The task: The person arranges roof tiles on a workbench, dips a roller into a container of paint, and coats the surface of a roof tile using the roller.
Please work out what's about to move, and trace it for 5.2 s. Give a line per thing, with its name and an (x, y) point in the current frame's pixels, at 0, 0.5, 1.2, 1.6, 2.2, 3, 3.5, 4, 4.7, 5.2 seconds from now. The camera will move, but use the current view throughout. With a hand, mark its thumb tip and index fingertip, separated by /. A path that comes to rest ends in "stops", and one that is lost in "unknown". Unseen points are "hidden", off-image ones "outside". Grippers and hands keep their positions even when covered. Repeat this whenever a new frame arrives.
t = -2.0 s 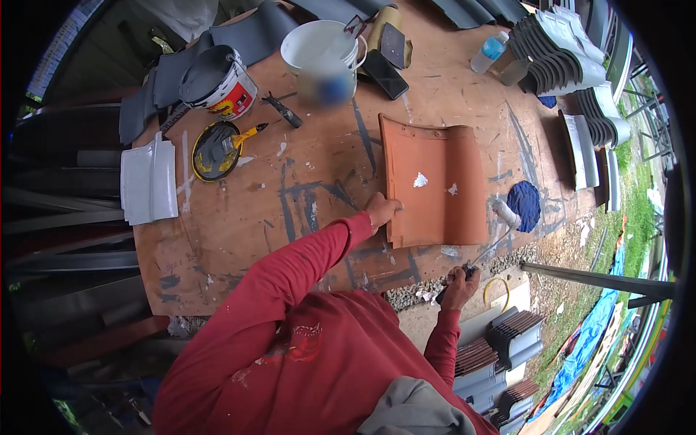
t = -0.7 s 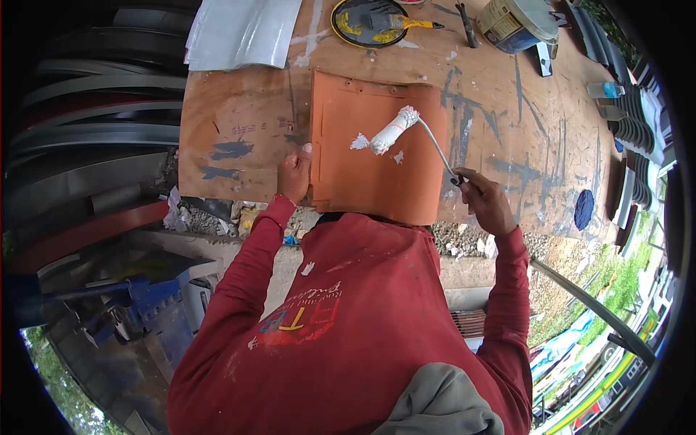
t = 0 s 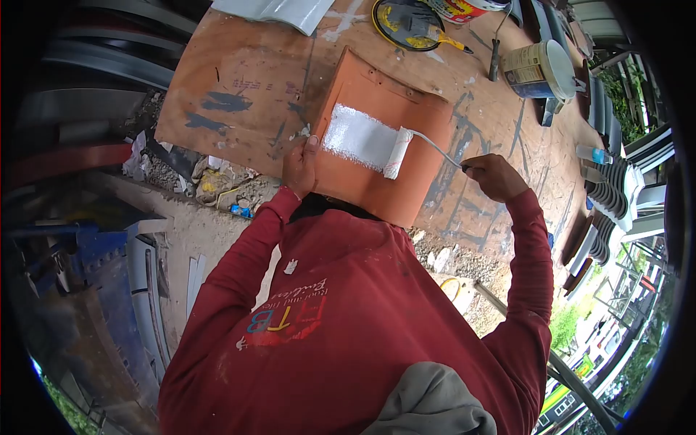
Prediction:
terracotta roof tile: (376, 139) (367, 120) (361, 120) stops
small paint roller: (433, 145) (403, 137) (387, 146) (354, 148) (328, 142) (327, 132) (325, 138) (344, 150) (329, 144) (335, 141)
left hand: (312, 137)/(316, 149) (297, 93)/(296, 106) (240, 129)/(233, 120) stops
right hand: (467, 169)/(460, 166) (432, 168)/(427, 163) (414, 177)/(413, 176) (376, 180)/(375, 180) (350, 185)/(349, 182) (352, 181)/(349, 165) (350, 181)/(348, 169) (368, 192)/(365, 182) (353, 182)/(351, 176) (361, 186)/(357, 172)

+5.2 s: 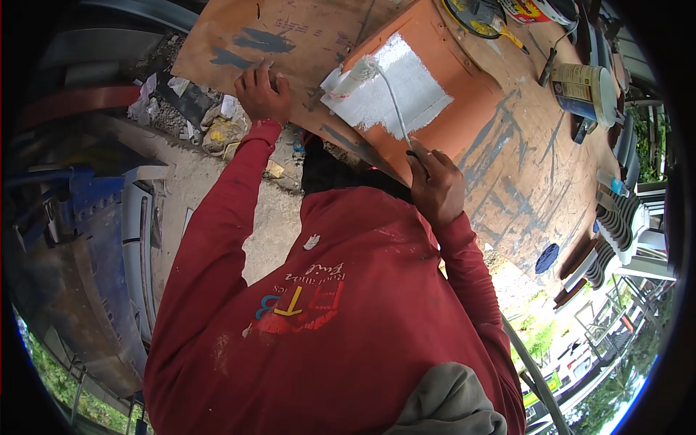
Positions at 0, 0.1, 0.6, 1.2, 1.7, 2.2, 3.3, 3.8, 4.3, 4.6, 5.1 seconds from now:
small paint roller: (394, 103) (393, 103) (434, 143) (418, 143) (436, 118) (412, 78) (406, 81) (430, 80) (421, 66) (426, 67) (434, 74)
right hand: (413, 159)/(412, 142) (416, 157)/(415, 142) (460, 187)/(456, 186) (439, 184)/(439, 185) (451, 158)/(448, 154) (438, 122)/(433, 116) (432, 126)/(428, 121) (451, 111)/(446, 108) (443, 106)/(440, 105) (450, 105)/(445, 102) (456, 107)/(451, 106)

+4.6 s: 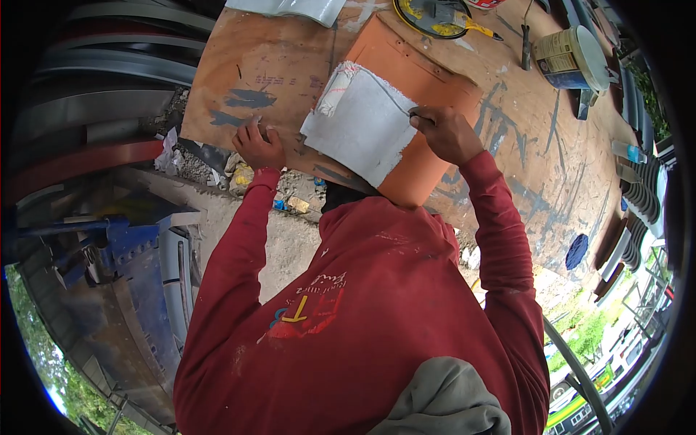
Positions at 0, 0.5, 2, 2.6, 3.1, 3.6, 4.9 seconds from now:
small paint roller: (386, 91) (395, 95) (402, 89) (449, 106) (455, 113) (484, 103) (477, 94)
right hand: (417, 122)/(414, 120) (424, 123)/(422, 122) (427, 118)/(426, 119) (482, 131)/(481, 130) (485, 145)/(481, 139) (510, 139)/(504, 126) (504, 113)/(504, 121)

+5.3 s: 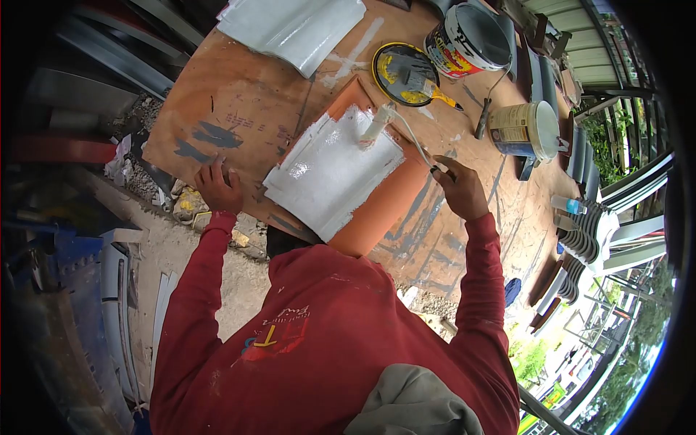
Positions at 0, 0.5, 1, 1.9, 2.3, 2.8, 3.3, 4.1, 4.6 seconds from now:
small paint roller: (416, 145) (436, 170) (421, 189) (413, 170) (413, 165) (444, 153) (437, 158) (438, 146) (422, 149)
right hand: (436, 172)/(433, 164) (455, 204)/(456, 188) (459, 212)/(445, 196) (448, 184)/(438, 174) (445, 184)/(437, 170) (457, 193)/(453, 181) (456, 198)/(451, 184) (451, 178)/(443, 172) (450, 177)/(440, 174)

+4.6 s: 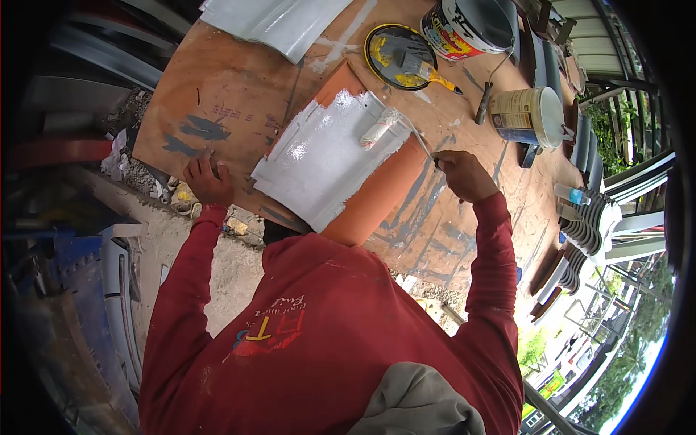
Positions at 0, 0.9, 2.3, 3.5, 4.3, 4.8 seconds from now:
small paint roller: (418, 136) (387, 105) (422, 102) (335, 139) (342, 111) (331, 127)
right hand: (447, 166)/(437, 163) (423, 130)/(417, 128) (429, 144)/(426, 134) (343, 175)/(327, 170) (341, 124)/(327, 123) (331, 141)/(315, 137)

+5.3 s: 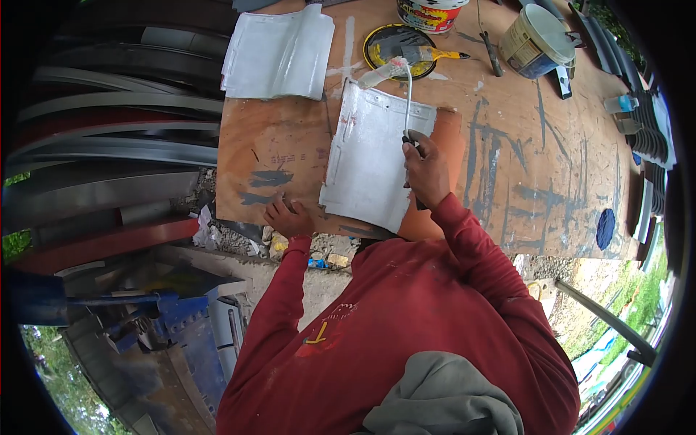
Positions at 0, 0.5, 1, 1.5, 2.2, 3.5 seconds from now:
small paint roller: (408, 113) (386, 108) (352, 125) (383, 154) (389, 144) (387, 147)
right hand: (405, 146)/(400, 142) (383, 141)/(382, 131) (359, 152)/(364, 142) (421, 162)/(413, 150) (421, 147)/(416, 144) (421, 150)/(416, 148)

